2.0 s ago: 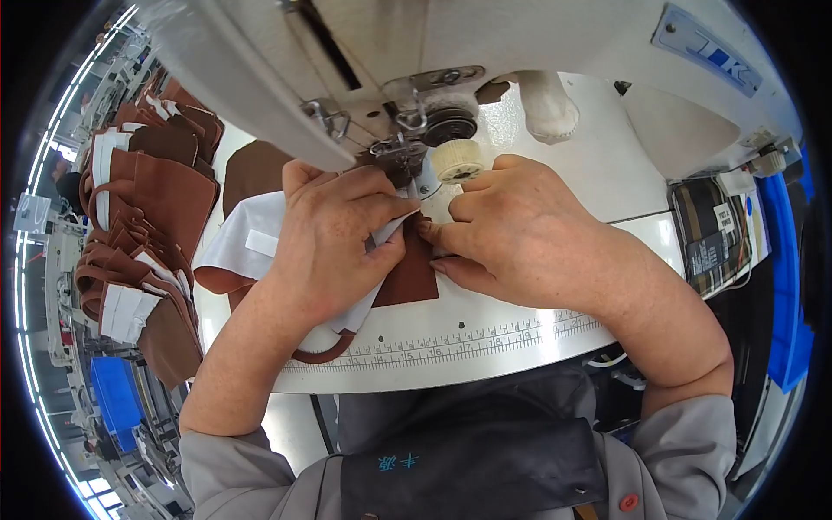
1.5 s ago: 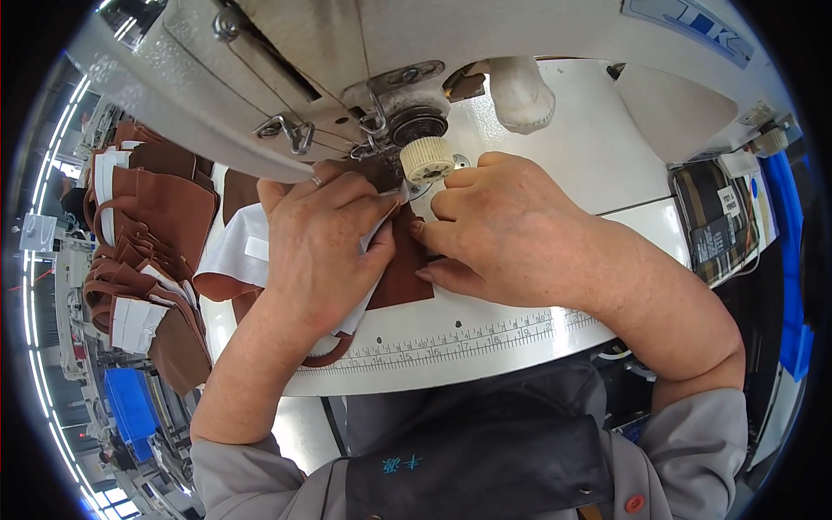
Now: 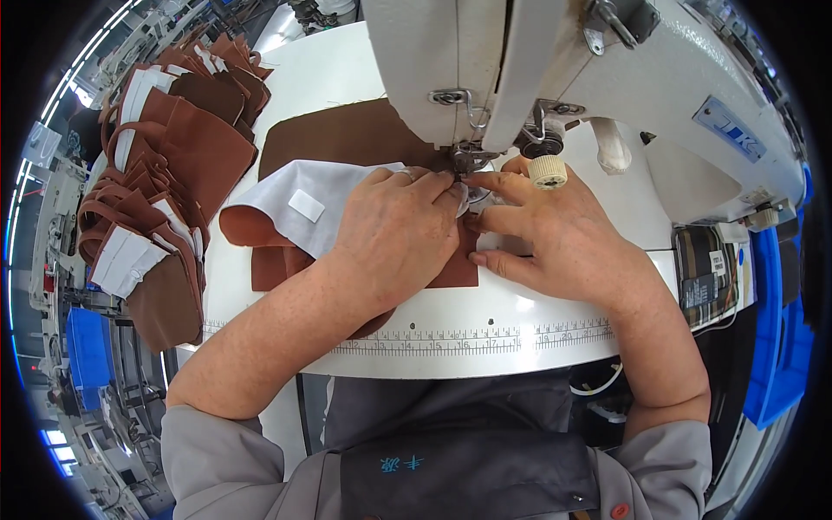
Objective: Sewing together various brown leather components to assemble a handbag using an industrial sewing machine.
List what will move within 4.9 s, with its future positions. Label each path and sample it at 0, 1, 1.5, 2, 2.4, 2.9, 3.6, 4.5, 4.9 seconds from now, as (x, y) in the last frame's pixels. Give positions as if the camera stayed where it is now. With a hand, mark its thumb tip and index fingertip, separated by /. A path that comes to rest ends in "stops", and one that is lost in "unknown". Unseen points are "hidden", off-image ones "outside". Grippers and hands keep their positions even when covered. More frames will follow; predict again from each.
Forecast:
brown leather handbag panel with handle and white lining: (345, 214) (338, 207) (337, 194) (335, 195) (338, 200) (333, 227) (338, 301) (342, 307) (377, 278)
left hand: (442, 222)/(453, 192) (436, 213)/(445, 199) (434, 186)/(441, 180) (441, 186)/(445, 180) (441, 205)/(448, 194) (433, 233)/(431, 228) (379, 356)/(400, 268) (243, 302)/(235, 307) (453, 476)/(437, 419)
right hand: (485, 255)/(493, 234) (484, 248)/(493, 221) (481, 231)/(491, 200) (541, 126)/(507, 140) (538, 123)/(508, 144) (490, 188)/(511, 195) (374, 422)/(351, 394) (453, 409)/(450, 414) (461, 421)/(468, 407)

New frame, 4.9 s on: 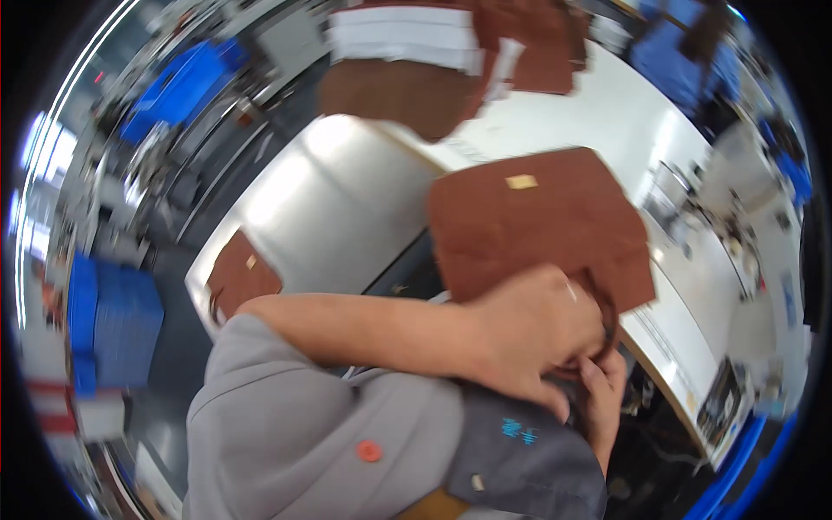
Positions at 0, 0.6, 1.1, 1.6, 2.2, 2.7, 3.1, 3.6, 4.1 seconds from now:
brown leather handbag panel with handle and white lining: (539, 237) (400, 263) (246, 278) (226, 256) (247, 284) (265, 273) (261, 286) stops
brown leather handbag panel with handle and white lining: (400, 65) (400, 65) (400, 65) (400, 65) (400, 65) (400, 65) (400, 65) (396, 67) (387, 90)
left hand: (555, 403)/(587, 344) (288, 199)/(298, 200) (205, 298)/(214, 291) (184, 259)/(194, 248) (210, 322)/(212, 325) (234, 303)/(224, 309) (204, 220)/(194, 213) (386, 31)/outside (323, 79)/(342, 68)
right hand: (585, 362)/(574, 363) (580, 363)/(580, 346) (557, 324)/(552, 330) (532, 324)/(529, 328) (541, 324)/(536, 330) (544, 332)/(539, 334) (540, 350)/(536, 347) (560, 333)/(555, 323) (481, 65)/(471, 55)

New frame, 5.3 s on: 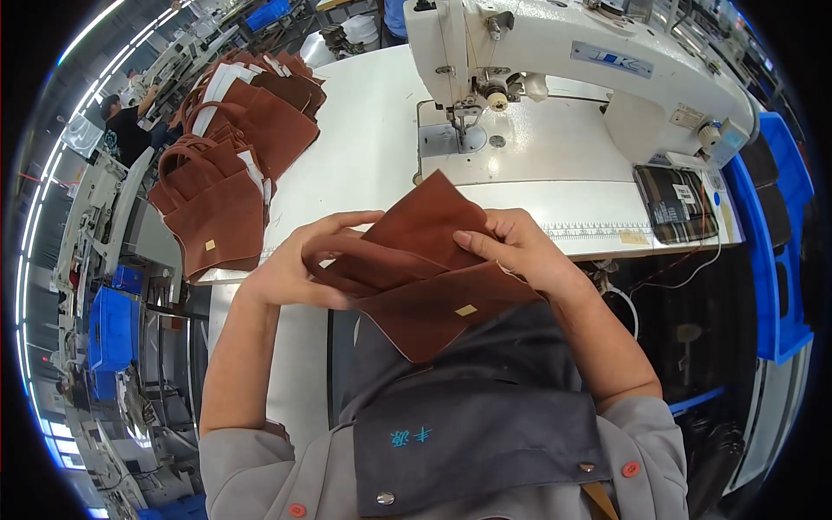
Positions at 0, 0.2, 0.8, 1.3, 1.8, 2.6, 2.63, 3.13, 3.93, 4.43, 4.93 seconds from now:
brown leather handbag panel with handle and white lining: (422, 270) (410, 276) (394, 267) (394, 261) (409, 241) (410, 250) (413, 251) (394, 271) (387, 311) (382, 325) (381, 319)
left hand: (351, 287)/(381, 234) (335, 226)/(345, 219) (323, 203)/(334, 203) (325, 195)/(342, 193) (496, 332)/(499, 258) (359, 214)/(341, 197) (382, 218)/(366, 196) (422, 231)/(436, 191) (366, 271)/(381, 245) (364, 296)/(358, 286) (360, 287)/(357, 283)
right hand: (453, 235)/(457, 254) (458, 236)/(456, 255) (458, 244)/(441, 243) (428, 268)/(411, 273) (447, 196)/(433, 194) (436, 216)/(449, 222) (437, 216)/(450, 221) (432, 232)/(452, 207) (394, 283)/(403, 285) (385, 298)/(400, 302) (386, 294)/(402, 292)

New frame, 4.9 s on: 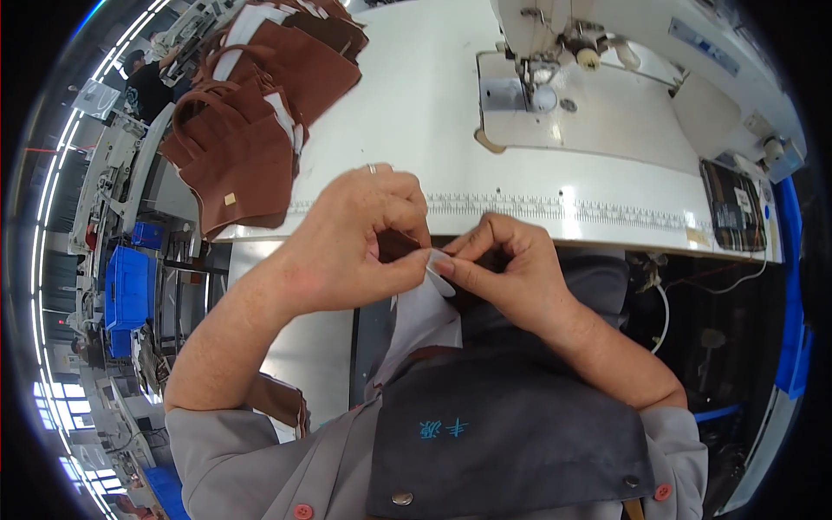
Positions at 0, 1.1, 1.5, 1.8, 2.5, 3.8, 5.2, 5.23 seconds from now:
brown leather handbag panel with handle and white lining: (426, 292) (430, 290) (426, 286) (428, 288) (431, 292) (351, 302) (363, 296) (363, 296)
left hand: (412, 257)/(409, 252) (410, 250)/(397, 247) (400, 247)/(397, 244) (401, 253)/(400, 250) (397, 260)/(400, 254) (317, 258)/(313, 252) (337, 255)/(323, 230) (337, 255)/(324, 227)
right hand: (442, 268)/(459, 266) (453, 267)/(461, 262) (456, 265)/(463, 259) (457, 275)/(466, 267) (458, 272)/(464, 260) (358, 261)/(356, 250) (387, 252)/(385, 240) (388, 252)/(386, 241)

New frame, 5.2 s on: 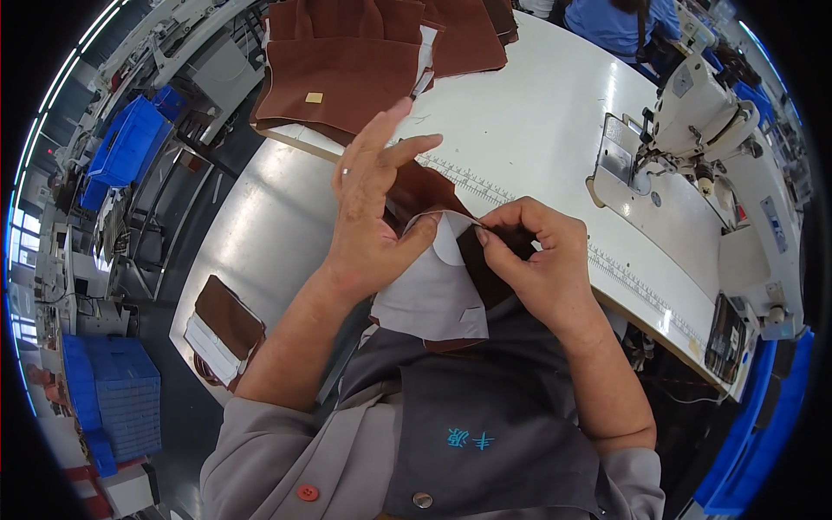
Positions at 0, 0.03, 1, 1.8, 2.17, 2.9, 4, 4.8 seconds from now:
brown leather handbag panel with handle and white lining: (439, 266) (440, 267) (450, 269) (485, 194) (508, 200) (508, 202) (560, 186) (566, 173)
left hand: (430, 213)/(436, 181) (430, 213)/(439, 179) (466, 227)/(456, 216) (562, 181)/(563, 182) (574, 218)/(576, 225) (570, 218)/(579, 193) (601, 200)/(622, 185) (608, 185)/(620, 172)
right hand: (486, 236)/(488, 225) (487, 237)/(489, 226) (507, 246)/(509, 238) (561, 247)/(565, 217) (583, 273)/(579, 251) (579, 270)/(579, 249) (629, 220)/(628, 210) (630, 209)/(630, 201)

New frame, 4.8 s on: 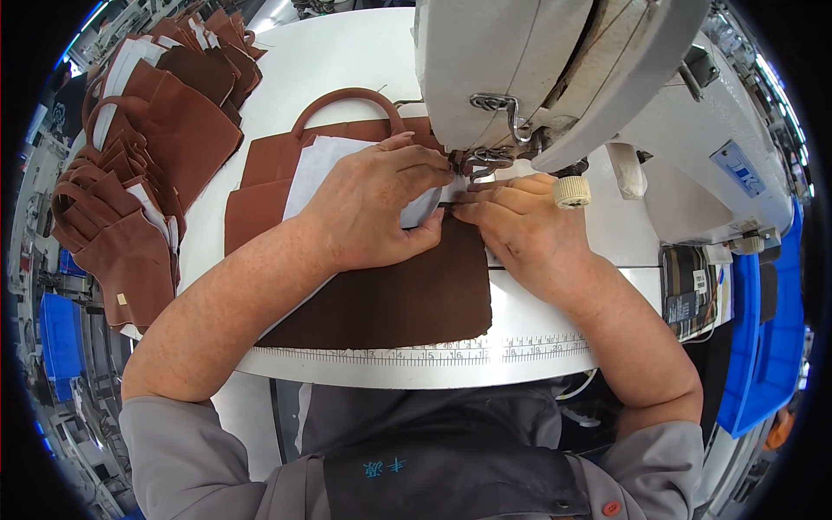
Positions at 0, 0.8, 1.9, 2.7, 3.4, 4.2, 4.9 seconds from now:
left hand: (430, 209)/(442, 179) (434, 203)/(447, 174) (428, 202)/(442, 176) (431, 197)/(446, 172) (433, 199)/(443, 179) (432, 211)/(442, 200) (450, 292)/(445, 231)
right hand: (477, 223)/(470, 214) (481, 214)/(474, 206) (483, 219)/(466, 209) (485, 216)/(466, 204) (489, 215)/(470, 203) (561, 134)/(539, 152) (490, 213)/(470, 194)

